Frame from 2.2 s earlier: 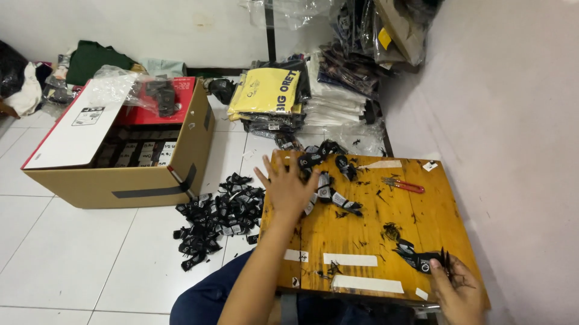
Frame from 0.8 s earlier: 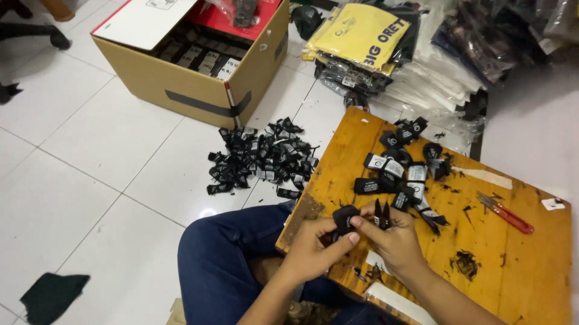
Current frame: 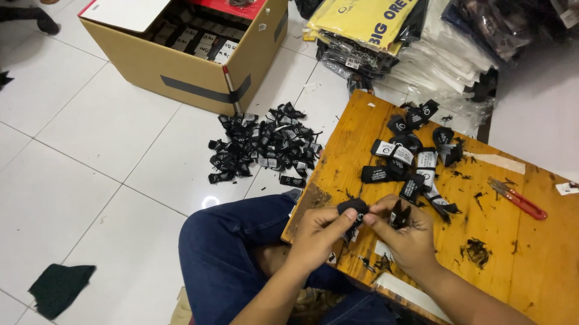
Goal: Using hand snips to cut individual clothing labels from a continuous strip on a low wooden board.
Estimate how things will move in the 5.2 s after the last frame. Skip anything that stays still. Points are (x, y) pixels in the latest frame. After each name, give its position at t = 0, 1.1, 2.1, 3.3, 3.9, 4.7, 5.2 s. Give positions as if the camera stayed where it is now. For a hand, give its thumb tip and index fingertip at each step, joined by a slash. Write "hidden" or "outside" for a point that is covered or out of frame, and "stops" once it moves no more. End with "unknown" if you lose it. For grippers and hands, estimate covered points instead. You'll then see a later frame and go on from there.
black thread snips: (399, 216) (385, 211) (387, 197) (362, 211) (357, 210) (359, 213) (360, 217)
bundle of black and white clothing labels: (353, 214) (340, 223) (342, 220) (338, 213) (336, 212) (340, 214) (343, 217)
left hand: (351, 214)/(340, 240) (353, 226)/(357, 226) (355, 223)/(357, 221) (350, 215)/(351, 216) (348, 213)/(348, 217) (352, 216)/(351, 222) (354, 219)/(353, 225)
right hand: (368, 221)/(372, 213) (363, 222)/(360, 216) (372, 204)/(364, 204) (371, 201)/(363, 230) (365, 202)/(372, 232) (365, 205)/(369, 236) (363, 202)/(369, 237)

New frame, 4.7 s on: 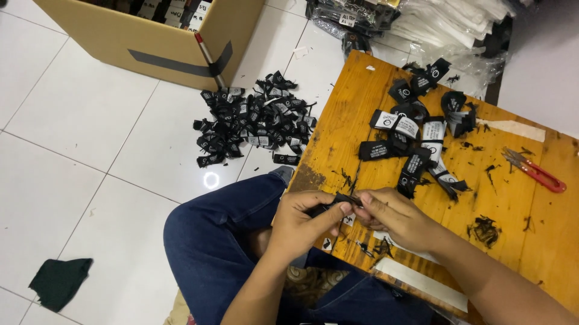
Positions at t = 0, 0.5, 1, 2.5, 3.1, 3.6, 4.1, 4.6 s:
black thread snips: (357, 200) (358, 205) (359, 204) (386, 185) (394, 186) (393, 184) (388, 190) (388, 185)
bundle of black and white clothing labels: (335, 206) (338, 208) (339, 208) (343, 197) (346, 200) (345, 200) (342, 200) (340, 200)
left hand: (348, 207)/(348, 213) (350, 211)/(350, 217) (352, 209)/(351, 215) (346, 207)/(335, 165) (348, 207)/(344, 197) (345, 207)/(344, 198) (349, 208)/(352, 198) (346, 207)/(352, 193)
right hand: (363, 191)/(370, 225) (360, 189)/(369, 227) (359, 189)/(374, 225) (352, 205)/(360, 187) (360, 199)/(361, 189) (358, 207)/(362, 176) (354, 208)/(358, 200) (368, 196)/(358, 186)

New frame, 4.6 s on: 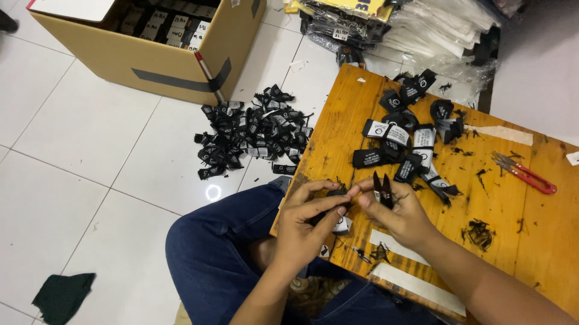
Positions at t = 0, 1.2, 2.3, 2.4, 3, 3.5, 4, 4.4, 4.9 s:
black thread snips: (383, 191) (404, 170) (352, 207) (351, 207) (355, 208) (373, 194) (372, 217) (382, 193) (385, 196)
left hand: (342, 213)/(347, 200) (343, 214)/(341, 209) (344, 215)/(345, 210) (344, 214)/(345, 208) (345, 209)/(346, 206) (346, 215)/(345, 202) (335, 208)/(337, 183) (344, 215)/(334, 188) (344, 214)/(338, 205)
right hand: (363, 202)/(354, 193) (386, 182)/(379, 178) (360, 202)/(363, 230) (358, 204)/(358, 227) (357, 192)/(370, 229) (382, 187)/(365, 208) (343, 232)/(341, 225) (353, 209)/(356, 202) (355, 208)/(360, 203)

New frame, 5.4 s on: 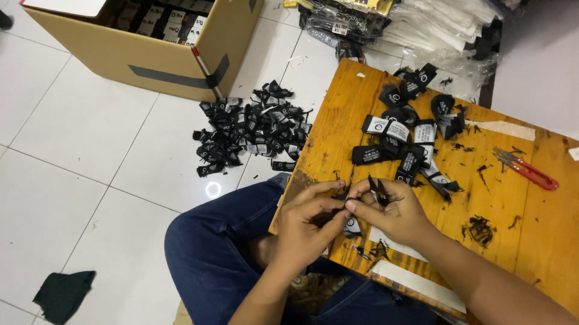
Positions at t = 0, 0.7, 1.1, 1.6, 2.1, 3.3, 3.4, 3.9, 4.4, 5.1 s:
black thread snips: (378, 192) (405, 163) (388, 187) (383, 185) (387, 178) (364, 188) (375, 191) (375, 215) (387, 195) (388, 187)
bundle of black and white clothing labels: (344, 213) (343, 216) (342, 215) (344, 218) (343, 219) (340, 214) (341, 212) (338, 202) (343, 205) (347, 216)
left hand: (347, 215)/(344, 208) (345, 213)/(342, 209) (343, 212)/(344, 204) (345, 215)/(345, 206) (343, 215)/(343, 207) (340, 207)/(340, 201) (339, 207)/(340, 199) (336, 205)/(336, 187) (342, 210)/(331, 194) (347, 217)/(343, 208)
right hand: (352, 209)/(352, 204) (389, 167)/(381, 178) (362, 205)/(356, 190) (358, 200)/(355, 195) (365, 186)/(360, 188) (374, 186)/(354, 200) (352, 212)/(348, 189) (344, 232)/(343, 222) (354, 206)/(356, 199) (359, 199)/(356, 196)

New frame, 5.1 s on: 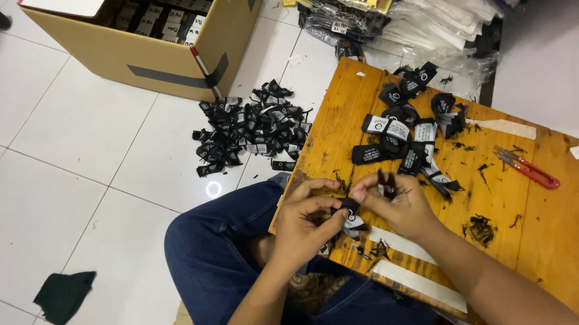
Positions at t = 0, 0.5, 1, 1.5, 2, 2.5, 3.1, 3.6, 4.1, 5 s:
black thread snips: (387, 185) (387, 181) (386, 182) (358, 196) (356, 198) (361, 194) (384, 212) (388, 190) (387, 191) (386, 177)
bundle of black and white clothing labels: (346, 215) (345, 211) (344, 210) (343, 210) (342, 211) (341, 209) (339, 205) (345, 205) (345, 209) (343, 191)
left hand: (346, 215)/(342, 206) (341, 211)/(337, 205) (339, 210)/(336, 204) (335, 203)/(332, 198) (335, 204)/(331, 199) (334, 204)/(330, 197) (332, 201)/(332, 190) (341, 210)/(337, 200) (342, 213)/(333, 203) (344, 186)/(348, 182)
right hand: (359, 198)/(355, 194) (362, 194)/(359, 190) (359, 197)/(358, 194) (367, 177)/(359, 217) (361, 179)/(365, 220) (372, 180)/(362, 210) (352, 221)/(349, 216) (354, 205)/(362, 200) (355, 206)/(360, 200) (362, 184)/(363, 178)

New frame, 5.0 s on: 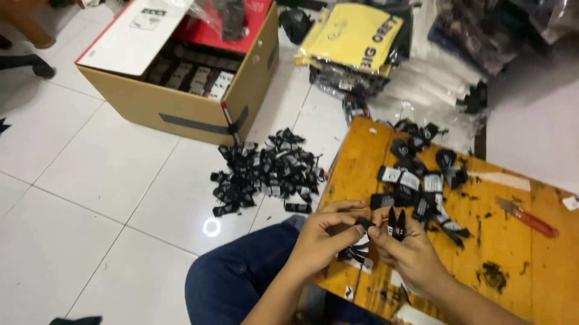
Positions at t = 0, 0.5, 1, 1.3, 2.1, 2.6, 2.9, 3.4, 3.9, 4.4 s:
black thread snips: (396, 226) (381, 223) (373, 213) (378, 205) (370, 220) (351, 234) (345, 231) stops
bundle of black and white clothing labels: (358, 237) (334, 237) (323, 228) (323, 231) (317, 229) stops
left hand: (361, 233)/(364, 230) (336, 233)/(336, 227) (328, 226)/(330, 222) (328, 230)/(330, 228) (326, 229)/(327, 225) (321, 225)/(322, 216) (321, 225)/(323, 218) stops
right hand: (374, 232)/(375, 226) (355, 231)/(353, 228) (353, 219)/(348, 220) (362, 210)/(361, 222) (347, 228)/(347, 232) (357, 222)/(345, 247) (352, 225)/(351, 252) stops

